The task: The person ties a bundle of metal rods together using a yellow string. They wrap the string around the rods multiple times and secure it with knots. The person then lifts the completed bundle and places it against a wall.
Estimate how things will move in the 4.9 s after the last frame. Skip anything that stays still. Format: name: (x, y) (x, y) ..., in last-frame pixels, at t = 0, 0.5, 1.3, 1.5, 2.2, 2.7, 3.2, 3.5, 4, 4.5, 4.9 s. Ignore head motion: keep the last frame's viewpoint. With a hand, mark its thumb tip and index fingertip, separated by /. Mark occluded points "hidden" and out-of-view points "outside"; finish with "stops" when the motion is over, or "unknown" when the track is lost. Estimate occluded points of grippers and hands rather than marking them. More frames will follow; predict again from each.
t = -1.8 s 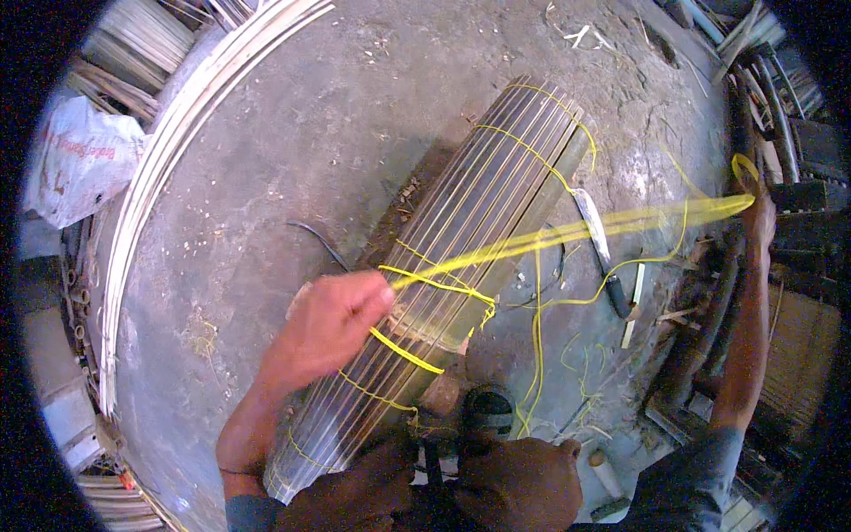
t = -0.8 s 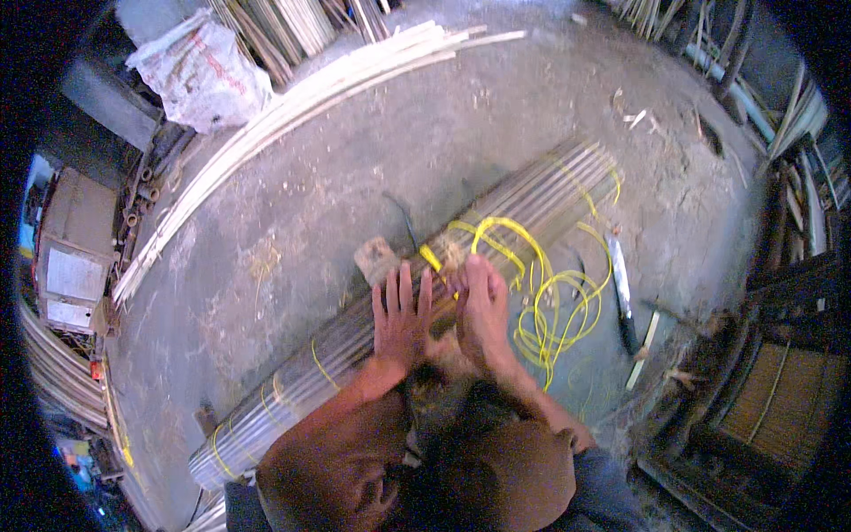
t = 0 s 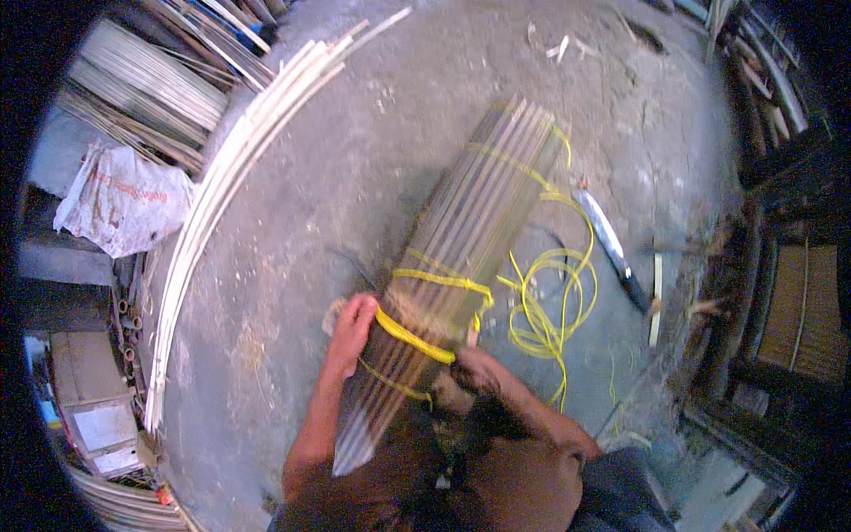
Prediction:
yellow string: (525, 299) (542, 306) (421, 171) (486, 171) (547, 216) (487, 208) (472, 263) (500, 321) (498, 276) (550, 268) (569, 246)
left hand: (400, 300)/(395, 289) (420, 280)/(425, 287) (390, 235)/(397, 259) (384, 264)/(385, 289) (407, 286)/(410, 305) (417, 300)/(415, 320) (382, 291)/(388, 312) (412, 327)/(406, 341) (446, 363)/(377, 317) (451, 369)/(389, 314) (396, 288)/(400, 288)
right hand: (464, 352)/(458, 353) (472, 342)/(463, 343) (512, 80)/(510, 76) (620, 38)/(617, 30) (633, 151)/(626, 135) (545, 81)/(550, 75) (692, 224)/(695, 217) (552, 349)/(544, 322) (472, 312)/(467, 344) (513, 344)/(496, 350) (457, 340)/(447, 339)

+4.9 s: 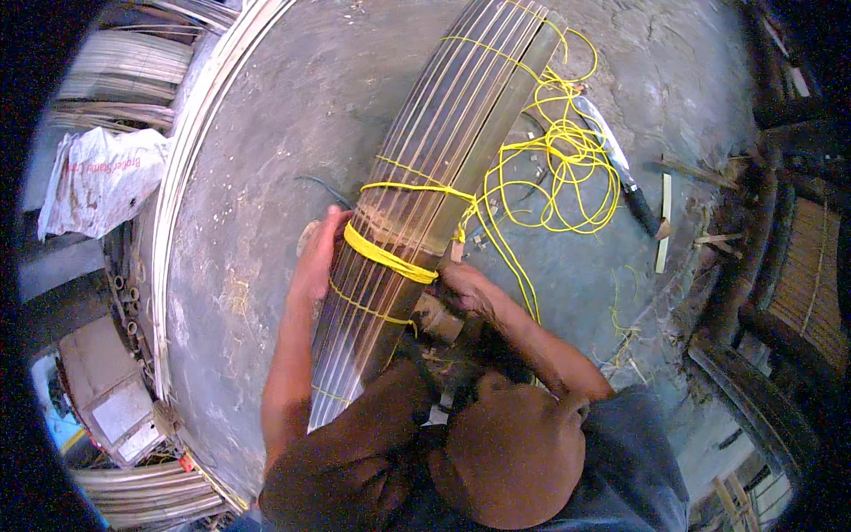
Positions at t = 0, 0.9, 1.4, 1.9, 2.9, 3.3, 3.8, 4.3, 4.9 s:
yellow string: (539, 153) (313, 150) (394, 108) (601, 205) (455, 94) (605, 194) (539, 366) (399, 304) (407, 282)
left hand: (343, 215)/(351, 215) (262, 170)/(278, 190) (288, 243)/(301, 269) (414, 297)/(404, 300) (449, 342)/(447, 339) (449, 326)/(443, 327) (450, 307)/(437, 306) (459, 398)/(466, 386) (297, 338)/(316, 331)
right hand: (423, 265)/(414, 265) (386, 163)/(388, 136) outside unknown

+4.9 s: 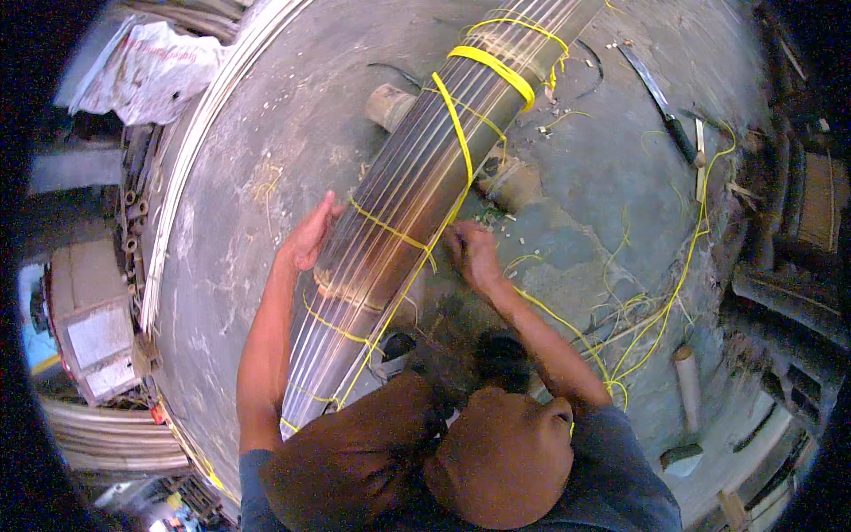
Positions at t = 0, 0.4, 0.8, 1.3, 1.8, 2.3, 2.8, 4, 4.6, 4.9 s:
yellow string: (468, 176) (507, 304) (344, 175) (501, 292) (540, 215) (475, 242) (495, 252) (566, 318) (509, 278) (384, 255)
left hand: (343, 196)/(359, 207) (374, 205)/(384, 217) (302, 181)/(306, 201) (416, 362)/(401, 357) (457, 334)/(447, 332) (437, 323)/(426, 325) (441, 326)/(433, 327) (491, 361)/(482, 360) (506, 445)/(492, 433) (505, 405)/(504, 398)
right hand: (456, 236)/(460, 234) (422, 239)/(427, 226) (443, 279)/(447, 270) (567, 232)/(570, 212) (721, 395)/(730, 385) (623, 201)/(624, 178) (580, 344)/(575, 345) (690, 336)/(699, 324) (640, 353)/(638, 342) (404, 263)/(411, 279)

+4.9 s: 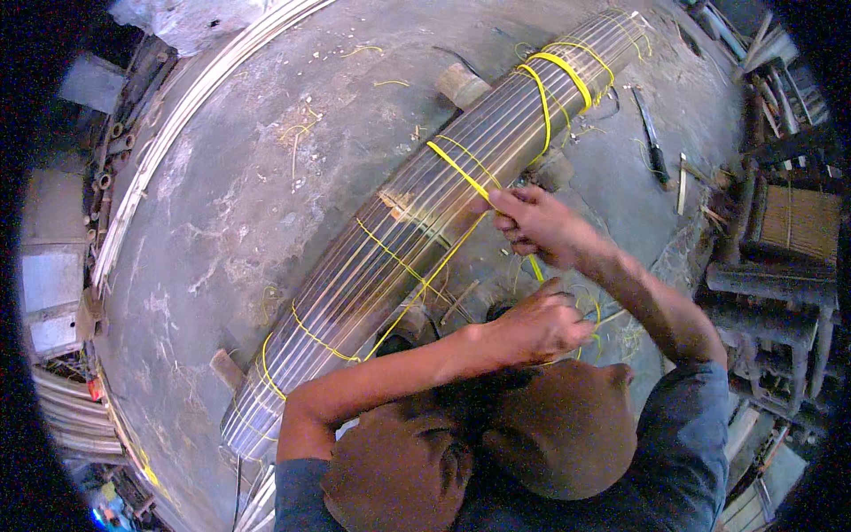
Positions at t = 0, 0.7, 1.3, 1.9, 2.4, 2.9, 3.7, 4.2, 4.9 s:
yellow string: (476, 186) (449, 249) (466, 268) (474, 280) (446, 206) (445, 217) (443, 295) (415, 282) (441, 204)
rolled bundle of brown rods: (432, 199) (432, 199) (438, 210) (427, 210) (391, 209) (348, 205) (314, 305) (352, 261) (389, 248)
left hand: (572, 342)/(571, 335) (367, 225)/(374, 237) (380, 203)/(385, 204) (372, 199)/(374, 197) (346, 180)/(342, 197) (334, 162)/(337, 183) (348, 226)/(320, 211) (379, 311)/(311, 269) (384, 306)/(337, 249)
right hand: (496, 196)/(487, 219) (411, 278)/(413, 262) (418, 291)/(416, 276) (432, 289)/(422, 271) (421, 279)/(414, 245) (369, 170)/(360, 137) (341, 206)/(349, 208) (324, 176)/(337, 198) (717, 352)/(692, 330)

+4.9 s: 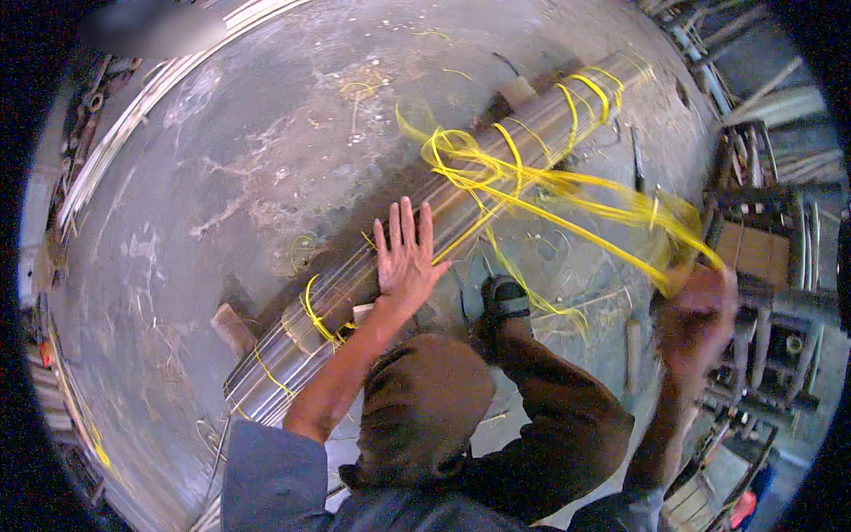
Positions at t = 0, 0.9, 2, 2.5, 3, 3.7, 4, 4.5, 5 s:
yellow string: (545, 186) (592, 334) (421, 277) (443, 319) (448, 288) (578, 296) (573, 320) (494, 348) (381, 376)
rolled bundle of brown rods: (452, 213) (418, 237) stops
left hand: (434, 264)/(410, 206) (485, 286)/(470, 276) (425, 342)/(429, 332) (332, 248)/(335, 259) (326, 203)/(332, 210) (372, 296)/(367, 308) (334, 291)/(335, 294) (401, 346)/(386, 337) (426, 422)/(417, 411)
right hand: (699, 278)/(684, 272) (706, 399)/(703, 394) (421, 298)/(421, 302) (369, 295)/(374, 278) (374, 294)/(374, 285) (682, 291)/(709, 282) (694, 353)/(708, 348) (548, 371)/(559, 360) (339, 312)/(334, 323)

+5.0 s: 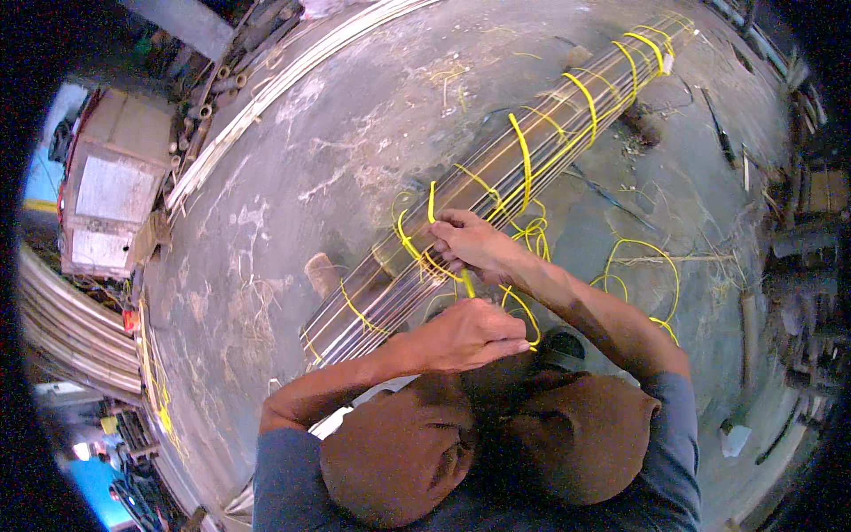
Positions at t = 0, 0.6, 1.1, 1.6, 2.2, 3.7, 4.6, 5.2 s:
yellow string: (469, 286) (522, 270) (526, 263) (535, 263) (420, 174) (556, 308) (537, 266) (417, 168)
left hand: (515, 342)/(507, 332) (430, 294)/(399, 240) (413, 229)/(419, 236) (414, 234)/(419, 241) (345, 153)/(344, 150) (504, 383)/(520, 374) (392, 225)/(400, 235) (387, 184)/(384, 174)
right hand: (432, 218)/(429, 239) (467, 308)/(467, 299) (441, 303)/(443, 289) (434, 302)/(435, 292) (453, 297)/(454, 297) (454, 284)/(461, 289) (419, 307)/(413, 300) (403, 217)/(403, 215)

